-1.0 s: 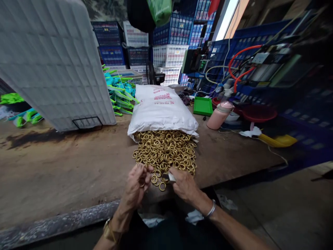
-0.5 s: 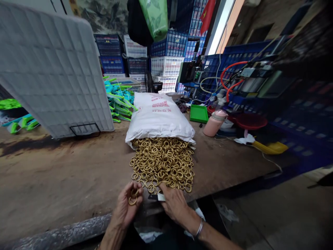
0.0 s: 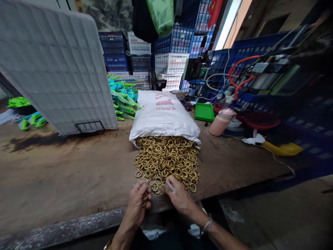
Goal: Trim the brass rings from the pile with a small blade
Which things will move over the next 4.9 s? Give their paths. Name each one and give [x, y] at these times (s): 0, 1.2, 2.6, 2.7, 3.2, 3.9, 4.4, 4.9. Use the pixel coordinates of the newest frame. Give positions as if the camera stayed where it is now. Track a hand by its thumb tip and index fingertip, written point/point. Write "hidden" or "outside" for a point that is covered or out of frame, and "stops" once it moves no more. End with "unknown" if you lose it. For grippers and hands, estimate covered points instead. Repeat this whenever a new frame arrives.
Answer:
small blade with white-wrapped handle: [170, 186] [161, 186] [163, 181] [167, 179] [166, 178] [162, 179] [164, 183] [157, 191]
brass ring: hidden hidden [157, 187] [158, 187] [158, 188] [154, 188] [153, 188] [150, 192]
left hand: [149, 182]/[150, 184] [156, 184]/[157, 188] [146, 188]/[148, 189] [152, 189]/[153, 188] [156, 194]/[158, 183] [156, 190]/[158, 192] [151, 187]/[152, 194] [150, 189]/[151, 196]
right hand: [166, 185]/[166, 188] [168, 193]/[161, 189] [161, 182]/[160, 184] [161, 180]/[161, 183] [159, 185]/[159, 185] [155, 182]/[157, 188] [159, 184]/[160, 191] [164, 197]/[156, 192]

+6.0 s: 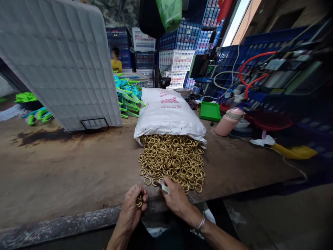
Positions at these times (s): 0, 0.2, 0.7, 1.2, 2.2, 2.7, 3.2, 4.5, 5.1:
small blade with white-wrapped handle: [163, 187] [169, 181] [167, 183] [166, 182] [167, 150] [164, 145] [165, 151] [168, 180] [158, 188]
brass ring: hidden [162, 188] [157, 189] [157, 189] [147, 187] hidden hidden hidden hidden
brass ring: hidden hidden hidden hidden hidden hidden hidden [160, 184] [152, 190]
left hand: [143, 185]/[144, 190] [154, 189]/[154, 184] [156, 192]/[160, 190] [157, 188]/[158, 198] [146, 184]/[150, 193] unknown
right hand: [165, 190]/[162, 188] [162, 186]/[163, 188] [159, 183]/[161, 191] [160, 182]/[161, 191] [170, 153]/[169, 152] [167, 147]/[166, 146] [163, 155]/[164, 157] [165, 181]/[165, 187] [168, 192]/[162, 187]

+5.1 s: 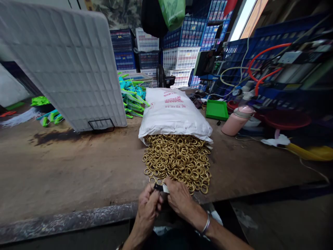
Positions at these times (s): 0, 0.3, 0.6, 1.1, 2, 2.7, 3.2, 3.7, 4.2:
small blade with white-wrapped handle: [163, 188] [161, 186] [157, 187] [169, 181] [169, 179] [161, 191] [151, 183] [153, 183] [159, 189]
handful of brass rings: hidden [145, 213] [138, 207] hidden hidden hidden [134, 207] [130, 203] hidden
brass ring: [157, 190] [151, 195] hidden hidden hidden hidden hidden hidden hidden
brass ring: hidden hidden hidden [162, 184] [159, 187] [152, 193] hidden hidden hidden
left hand: [160, 189]/[160, 197] [148, 196]/[151, 205] [139, 191]/[142, 192] [150, 186]/[151, 184] [157, 188]/[159, 194] [157, 190]/[157, 197] [136, 190]/[140, 194] [132, 189]/[132, 190] [153, 189]/[154, 195]
right hand: [172, 192]/[166, 186] [170, 193]/[164, 187] [166, 190]/[161, 184] [162, 183]/[164, 189] [163, 180]/[164, 189] [169, 197]/[162, 189] [158, 189]/[155, 181] [158, 187]/[154, 182] [159, 192]/[156, 189]

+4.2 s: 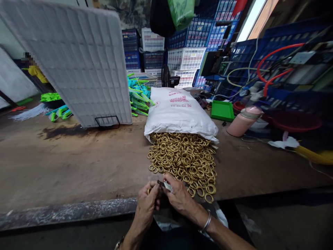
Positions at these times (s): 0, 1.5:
small blade with white-wrapped handle: [165, 185] [172, 189]
brass ring: [159, 184] [170, 205]
left hand: [159, 184]/[160, 190] [171, 206]/[168, 215]
right hand: [164, 187]/[162, 185] [178, 196]/[172, 192]

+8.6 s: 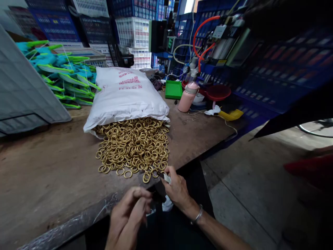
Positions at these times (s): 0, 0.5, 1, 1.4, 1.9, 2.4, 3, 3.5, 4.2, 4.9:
small blade with white-wrapped handle: [165, 177] [169, 183] [167, 187] [165, 189] [164, 187] [156, 196] [156, 197] [164, 181] [163, 167] [164, 168]
brass ring: hidden [157, 184] [156, 187] [155, 192] [154, 194] [150, 192] [150, 194] [149, 203] hidden hidden
left hand: [146, 194]/[148, 193] [155, 184]/[155, 189] [155, 187]/[157, 192] [158, 192]/[158, 199] [155, 196]/[156, 202] [151, 197]/[151, 204] [151, 199]/[151, 208] [151, 202]/[157, 212] [147, 187]/[149, 194] [154, 184]/[156, 176]
right hand: [165, 177]/[164, 173] [160, 183]/[162, 185] [159, 184]/[160, 186] [156, 188]/[159, 192] [156, 185]/[156, 193] [162, 200]/[154, 198] [164, 202]/[155, 198] [169, 184]/[163, 179] [168, 170]/[163, 165] [158, 173]/[156, 175]

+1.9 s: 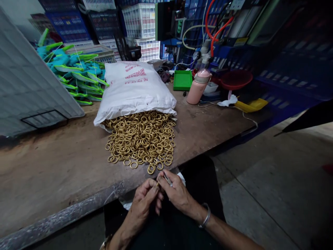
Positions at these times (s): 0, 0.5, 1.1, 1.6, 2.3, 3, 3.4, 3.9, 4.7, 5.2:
small blade with white-wrapped handle: [167, 179] [160, 187] [160, 188] [169, 173] [168, 160] [168, 161] [164, 166] [162, 170] [171, 166] [169, 156]
brass ring: [157, 185] [154, 182] [154, 184] [151, 192] hidden hidden hidden hidden hidden [143, 199]
brass ring: hidden hidden hidden hidden [160, 165] [159, 169] [154, 171] [153, 175] [156, 182] hidden
left hand: [158, 187]/[159, 192] [154, 187]/[154, 193] [154, 189]/[154, 197] [153, 192]/[159, 201] [151, 178]/[153, 185] [157, 176]/[160, 168] [154, 175]/[155, 178] [154, 177]/[154, 186] [153, 185]/[155, 193] [148, 179]/[152, 183]
right hand: [159, 176]/[160, 184] [166, 191]/[158, 189] [168, 193]/[159, 189] [174, 176]/[168, 172] [173, 163]/[168, 158] [162, 165]/[161, 167] [156, 169]/[157, 174] [155, 170]/[158, 178] [175, 169]/[170, 167] [173, 159]/[172, 155]

